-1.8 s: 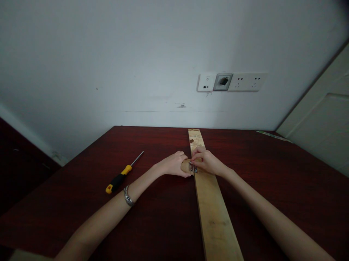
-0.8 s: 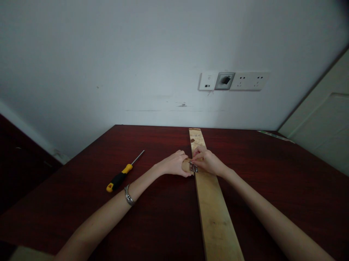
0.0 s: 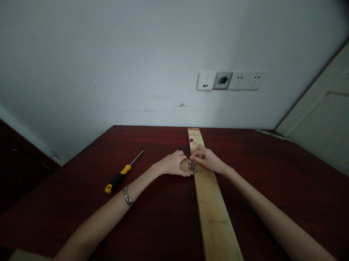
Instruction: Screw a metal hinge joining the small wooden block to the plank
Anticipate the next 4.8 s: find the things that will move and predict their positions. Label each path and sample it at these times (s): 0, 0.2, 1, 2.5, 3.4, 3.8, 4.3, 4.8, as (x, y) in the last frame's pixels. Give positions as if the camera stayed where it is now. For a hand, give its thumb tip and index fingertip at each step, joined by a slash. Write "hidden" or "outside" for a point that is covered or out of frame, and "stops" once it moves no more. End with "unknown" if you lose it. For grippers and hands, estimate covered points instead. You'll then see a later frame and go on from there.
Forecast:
small metal screw: hidden hidden hidden (177, 151) (189, 155) (193, 161) (191, 167) (190, 168)
left hand: (190, 178)/(187, 163) (190, 178)/(187, 163) (189, 179)/(189, 158) (175, 152)/(175, 154) (189, 157)/(188, 155) (188, 181)/(192, 156) (189, 178)/(194, 153) (190, 178)/(193, 153)
right hand: (192, 158)/(191, 160) (194, 154)/(192, 157) (195, 154)/(193, 157) (195, 154)/(193, 156) (192, 155)/(191, 155) (194, 162)/(194, 162) (192, 167)/(192, 167) (192, 169)/(192, 169)

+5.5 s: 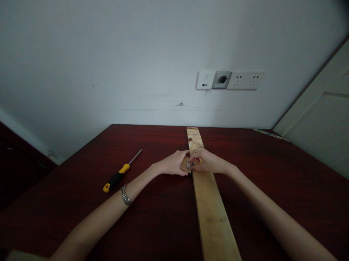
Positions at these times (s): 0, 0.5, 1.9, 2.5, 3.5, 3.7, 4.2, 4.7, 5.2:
left hand: (188, 176)/(191, 153) (188, 176)/(192, 154) (189, 176)/(191, 154) (189, 176)/(192, 153) (188, 177)/(192, 153) (189, 178)/(193, 153) (177, 143)/(180, 136) (137, 154)/(135, 152) (127, 175)/(118, 175)
right hand: (193, 168)/(189, 165) (191, 168)/(190, 167) (192, 163)/(190, 165) (190, 159)/(189, 161) (196, 154)/(193, 155) (197, 154)/(194, 155) (198, 150)/(195, 152) (196, 149)/(193, 151) (195, 151)/(192, 152)

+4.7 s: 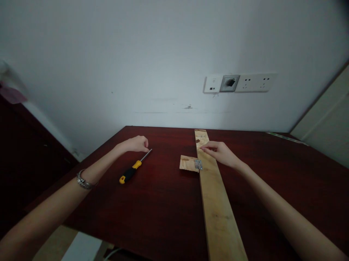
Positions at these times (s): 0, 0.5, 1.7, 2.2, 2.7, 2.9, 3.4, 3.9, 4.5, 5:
yellow and black screwdriver: (134, 168) (135, 168) (203, 133) (216, 135) (211, 137) (210, 138) stops
left hand: (149, 152)/(146, 150) (139, 170)/(132, 169) (199, 130)/(199, 139) (193, 171)/(195, 149) (193, 177)/(195, 154) (193, 177)/(194, 154) (193, 176)/(196, 159) stops
right hand: (203, 149)/(200, 150) (202, 150)/(199, 152) (208, 141)/(204, 131) (220, 129)/(221, 118) (213, 130)/(217, 117) (212, 132)/(215, 118) stops

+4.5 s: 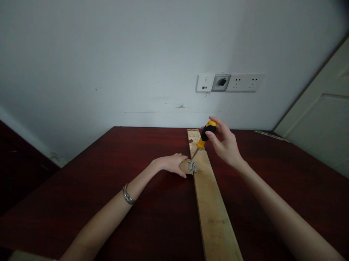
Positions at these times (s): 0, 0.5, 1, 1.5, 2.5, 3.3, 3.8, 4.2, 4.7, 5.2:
right hand: (207, 134)/(209, 118) (206, 134)/(207, 120) (213, 131)/(206, 118) (212, 131)/(206, 124) (208, 134)/(205, 126) (201, 143)/(199, 125) (199, 144)/(201, 125) (204, 140)/(202, 123) (204, 137)/(204, 120) (204, 139)/(201, 123)

